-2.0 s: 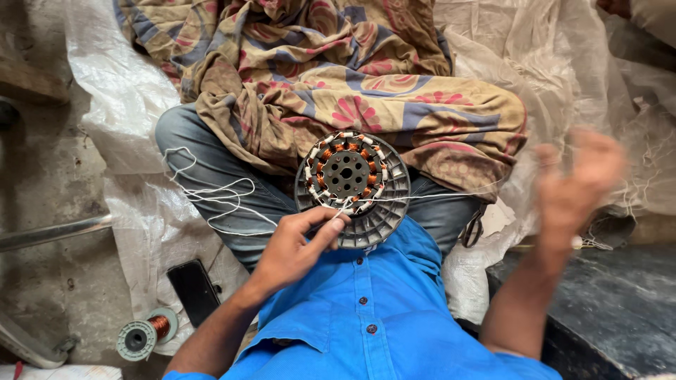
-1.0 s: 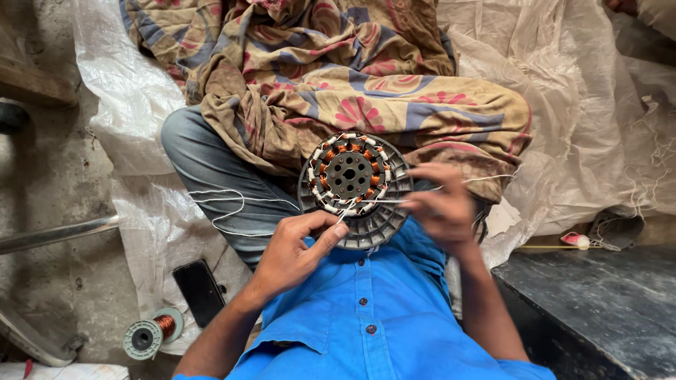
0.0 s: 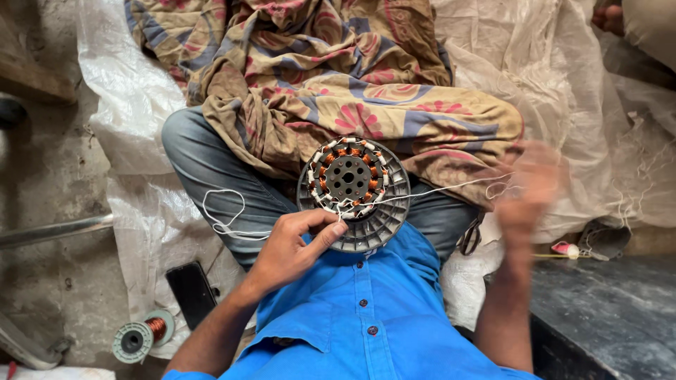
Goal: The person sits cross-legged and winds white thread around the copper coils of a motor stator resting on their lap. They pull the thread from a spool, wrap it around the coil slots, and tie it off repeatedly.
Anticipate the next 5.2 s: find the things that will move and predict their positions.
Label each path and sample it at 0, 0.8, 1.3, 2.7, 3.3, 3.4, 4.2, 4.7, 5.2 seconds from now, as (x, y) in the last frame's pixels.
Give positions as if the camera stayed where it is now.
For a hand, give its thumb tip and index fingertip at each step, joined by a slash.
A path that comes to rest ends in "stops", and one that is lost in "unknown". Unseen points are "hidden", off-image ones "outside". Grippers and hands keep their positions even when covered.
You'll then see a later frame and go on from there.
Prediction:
white thread: (370, 204) (374, 199) (407, 189) (401, 184) (415, 165) (415, 166) (388, 185) (435, 180) (459, 184)
left hand: (342, 229)/(342, 224) (346, 231)/(348, 228) (340, 234)/(347, 236) (316, 169)/(315, 155) (347, 214)/(339, 196) (347, 214)/(339, 195) (353, 213)/(347, 189) (355, 217)/(350, 193) (356, 216)/(351, 194)
right hand: (475, 175)/(496, 158) (398, 211)/(410, 191) (514, 159)/(531, 153) (369, 214)/(367, 207) (352, 193)/(348, 187) (351, 185)/(347, 175) (388, 165)/(396, 139) (562, 141)/(553, 150) (385, 198)/(395, 180)

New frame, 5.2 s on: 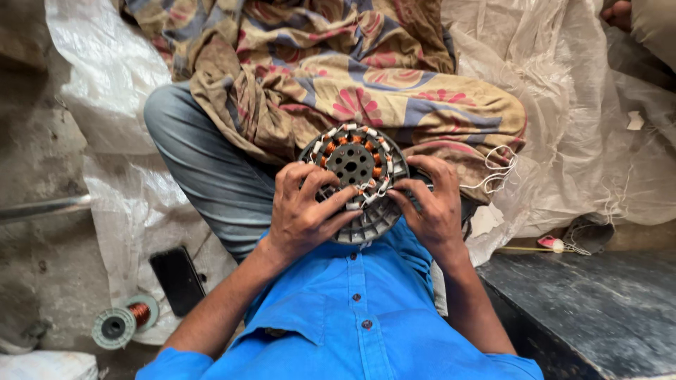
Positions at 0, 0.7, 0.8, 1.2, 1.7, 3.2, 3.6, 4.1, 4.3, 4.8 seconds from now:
motor stator with copper coils: (352, 166) (351, 165) (350, 164) (355, 157) (354, 150) (361, 155) stops
white thread: (465, 186) (432, 222) (419, 203) (428, 195) (431, 194) (358, 171) (376, 205) (311, 198) (337, 193) (260, 169)
left hand: (357, 213)/(353, 190) (356, 212)/(353, 187) (355, 212)/(354, 187) (350, 204)/(354, 182) (344, 198)/(350, 179) (250, 179)/(261, 178) (356, 234)/(355, 206) outside/(7, 173) (230, 163)/(195, 143) outside/(25, 132)
right hand: (387, 195)/(398, 177) (396, 287)/(399, 287) (397, 277)/(397, 280) (395, 267)/(393, 271) (379, 269)/(375, 270) (442, 172)/(450, 167) (378, 225)/(385, 216) (446, 180)/(451, 177) (382, 243)/(392, 233) (433, 191)/(439, 180)

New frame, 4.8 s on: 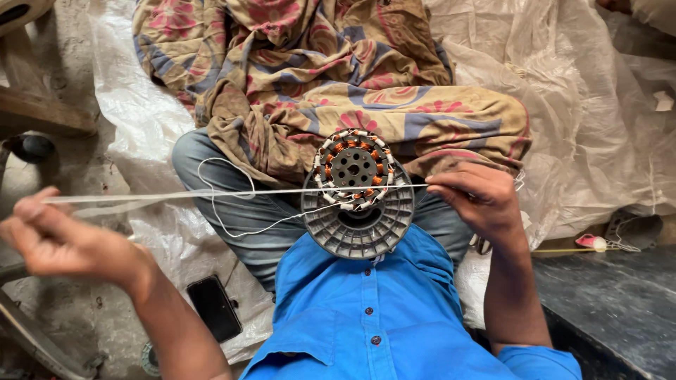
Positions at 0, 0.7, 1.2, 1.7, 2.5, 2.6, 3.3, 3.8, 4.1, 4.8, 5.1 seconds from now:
white thread: (251, 192) (243, 171) (248, 204) (220, 190) (219, 195) (221, 194) (225, 193) (220, 193) (216, 190) stops
left hand: (53, 184)/(73, 186) (122, 158)/(86, 152) (132, 229)/(150, 222) (350, 262)/(351, 238) (357, 244)/(360, 232) (356, 241)/(361, 236) (362, 305)/(363, 280) (354, 241)/(356, 231) (348, 221)/(346, 215) (333, 217)/(329, 210) (336, 215)/(331, 205)
right hand: (421, 195)/(424, 183) (416, 175)/(422, 169) (406, 197)/(409, 186) (365, 239)/(367, 229) (373, 218)/(375, 204) (386, 205)/(392, 187) (459, 171)/(449, 171) (368, 233)/(371, 222) (367, 213)/(375, 208) (356, 185)/(360, 181) (348, 182)/(351, 174)

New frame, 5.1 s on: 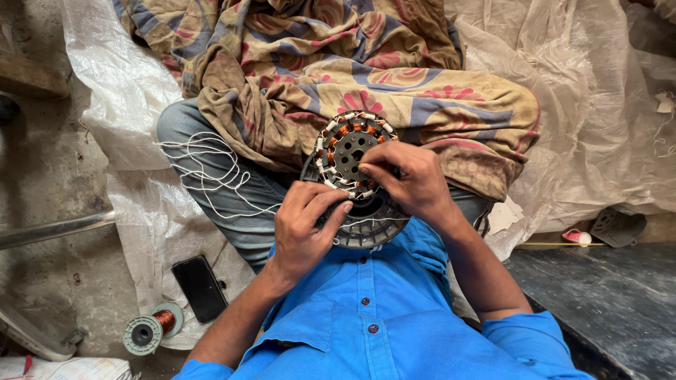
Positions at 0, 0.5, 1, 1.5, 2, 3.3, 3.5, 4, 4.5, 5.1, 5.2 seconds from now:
white thread: (217, 173) (218, 175) (245, 189) (299, 204) (310, 194) (334, 194) (348, 197) (355, 197) (389, 184) (421, 170) (425, 168)
left hand: (350, 205)/(346, 193) (360, 200)/(359, 190) (383, 277)/(388, 262) (344, 234)/(356, 237) (347, 223)/(359, 233) (358, 221)/(357, 215) (352, 219)/(350, 211) (355, 224)/(353, 219) (347, 221)/(345, 215) (342, 219)/(343, 214) (348, 224)/(349, 219)
right hand: (364, 170)/(367, 162) (362, 179)/(365, 152) (366, 306)/(345, 290) (509, 221)/(479, 211) (402, 202)/(410, 187) (407, 198)/(418, 181) (473, 177)/(476, 172) (407, 194)/(415, 177) (496, 163)/(511, 146) (552, 143)/(568, 136) (469, 165)/(483, 147)

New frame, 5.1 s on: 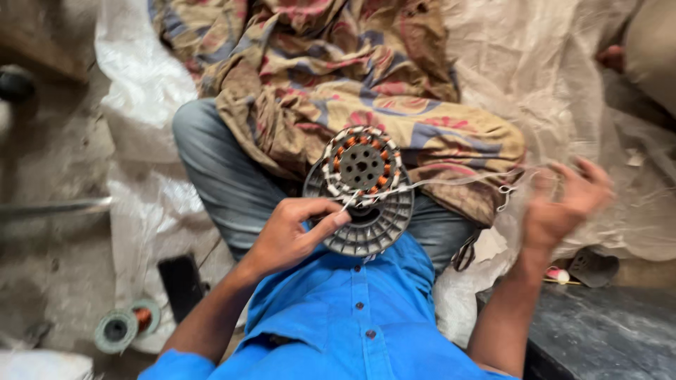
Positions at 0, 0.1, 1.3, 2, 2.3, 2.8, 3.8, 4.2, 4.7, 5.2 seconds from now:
white thread: (417, 184) (421, 182) (438, 187) (452, 177) (451, 177) (458, 177) (483, 189) (479, 190) (483, 194) (464, 193)
left hand: (344, 220)/(344, 217) (349, 225)/(349, 221) (344, 159)/(348, 147) (352, 201)/(348, 180) (353, 203)/(354, 182) (360, 207)/(359, 183) stops
right hand: (532, 171)/(546, 166) (459, 185)/(472, 170) (363, 207)/(362, 199) (362, 173)/(361, 165) (361, 168)/(364, 160) (392, 200)/(401, 187) (379, 201)/(385, 182) (381, 197)/(388, 190) (376, 202)/(378, 192) (376, 235)/(379, 230)

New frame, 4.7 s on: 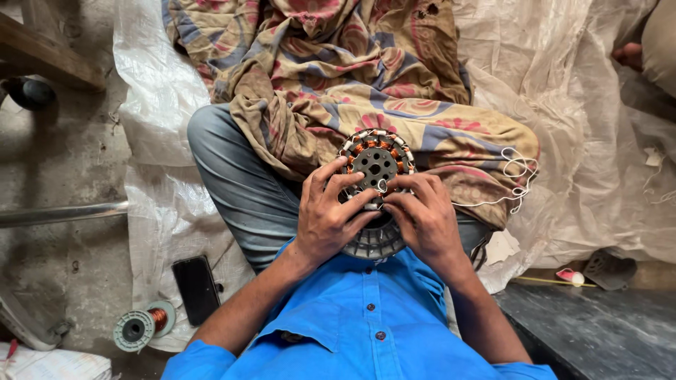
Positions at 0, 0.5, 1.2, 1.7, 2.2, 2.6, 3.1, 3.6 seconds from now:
motor stator with copper coils: (375, 169) (374, 166) (376, 155) (380, 173) (386, 190) (381, 192) (391, 191) (376, 168)
white thread: (494, 201) (475, 201) (477, 207) (478, 231) (501, 236) (491, 231) (484, 229) (459, 224)
left hand: (374, 216)/(374, 193) (371, 214)/(372, 191) (365, 204)/(373, 185) (382, 216)/(380, 170) (389, 234)/(389, 203) (376, 236)/(389, 191) (381, 235)/(395, 203) (391, 274)/(398, 255)
right hand: (386, 209)/(388, 199) (386, 242)/(389, 236) (389, 261)/(384, 250) (387, 273)/(374, 264) (378, 294)/(370, 291) (371, 293)/(362, 289) (361, 296)/(343, 288) (488, 221)/(477, 216)

